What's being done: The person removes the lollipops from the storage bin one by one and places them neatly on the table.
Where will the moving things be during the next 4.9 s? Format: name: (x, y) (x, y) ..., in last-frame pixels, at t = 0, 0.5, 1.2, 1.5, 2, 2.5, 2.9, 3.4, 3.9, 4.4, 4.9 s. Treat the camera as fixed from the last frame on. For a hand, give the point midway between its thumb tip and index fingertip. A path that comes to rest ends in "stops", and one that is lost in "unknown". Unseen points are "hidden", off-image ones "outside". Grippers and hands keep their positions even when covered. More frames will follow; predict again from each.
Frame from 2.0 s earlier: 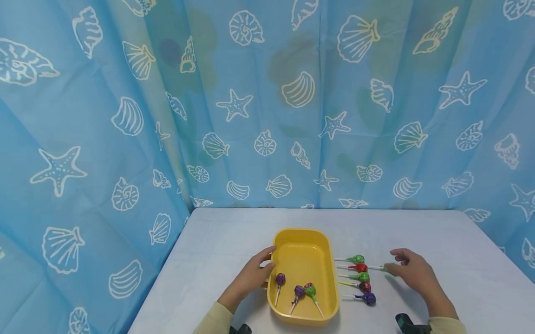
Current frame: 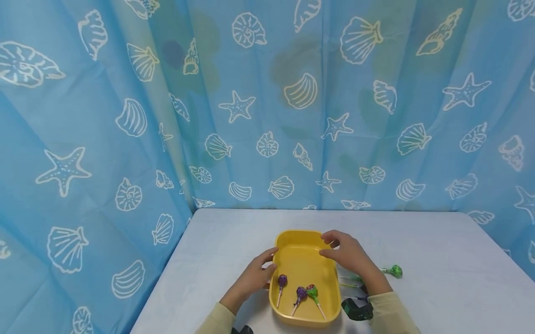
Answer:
purple lollipop: (282, 284) (282, 284) (282, 284) (282, 284) (281, 283) (281, 284) (284, 278) (287, 268) (295, 256) (306, 247) (321, 243)
right hand: (322, 242) (311, 246) (292, 260) (288, 267) (286, 277) (286, 277) (288, 272) (294, 263) (301, 252) (312, 243) (326, 240)

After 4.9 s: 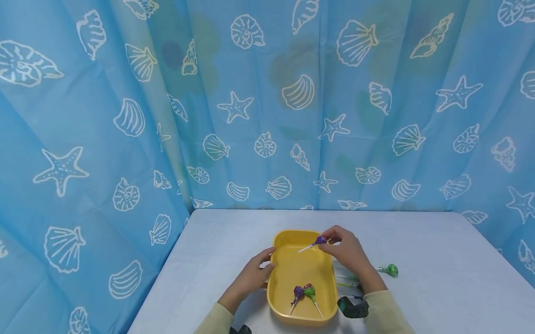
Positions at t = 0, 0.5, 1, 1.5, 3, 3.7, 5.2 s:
purple lollipop: (318, 242) (331, 246) (345, 250) (364, 258) (391, 277) (393, 280) hidden
right hand: (323, 239) (335, 243) (348, 247) (368, 255) (395, 275) (395, 276) (344, 247)

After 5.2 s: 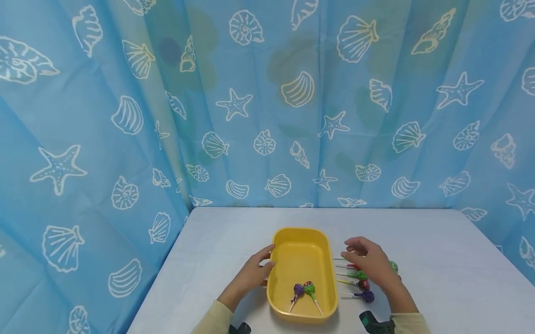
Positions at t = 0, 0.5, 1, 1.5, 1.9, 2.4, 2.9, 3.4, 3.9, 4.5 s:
purple lollipop: (298, 293) (298, 293) (298, 293) (298, 293) (298, 293) (297, 292) (295, 291) (294, 284) (298, 272) (312, 259)
right hand: (344, 245) (327, 242) (309, 244) (303, 261) (301, 279) (302, 284) (300, 284) (299, 279) (301, 268) (314, 255)

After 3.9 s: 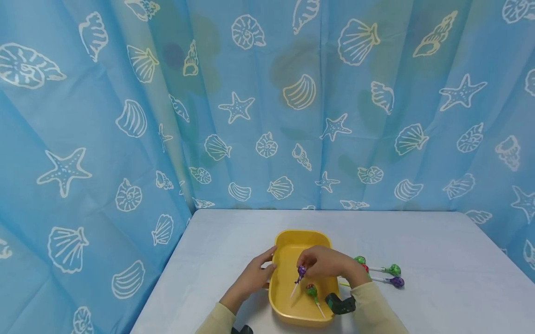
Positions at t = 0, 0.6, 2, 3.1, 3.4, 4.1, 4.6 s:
purple lollipop: (300, 275) (314, 262) (357, 257) (389, 273) (395, 281) (397, 288) (397, 290)
right hand: (303, 270) (316, 257) (357, 252) (389, 266) (393, 275) (399, 285) (400, 287)

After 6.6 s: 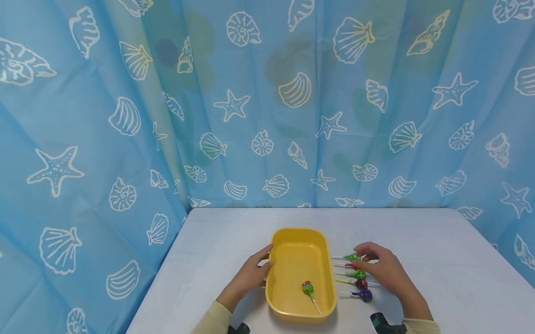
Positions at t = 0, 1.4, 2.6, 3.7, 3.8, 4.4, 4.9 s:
green and red lollipop: (308, 290) (308, 290) (305, 292) (297, 280) (298, 278) (309, 267) (324, 266)
right hand: (354, 253) (305, 255) (309, 284) (303, 273) (304, 271) (314, 262) (328, 262)

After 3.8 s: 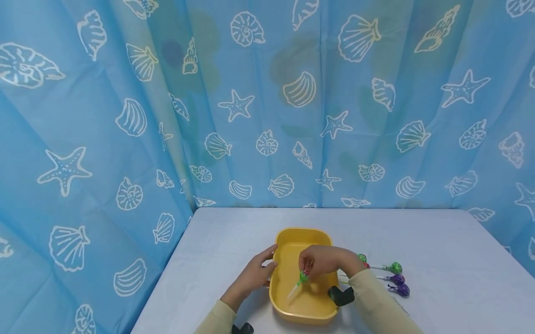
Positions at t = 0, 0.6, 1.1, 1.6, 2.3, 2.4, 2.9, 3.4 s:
green and red lollipop: (302, 279) (313, 268) (329, 268) (343, 269) (374, 279) (379, 282) (395, 290) (404, 297)
right hand: (308, 272) (319, 263) (333, 263) (346, 266) (376, 275) (380, 277) (395, 284) (403, 292)

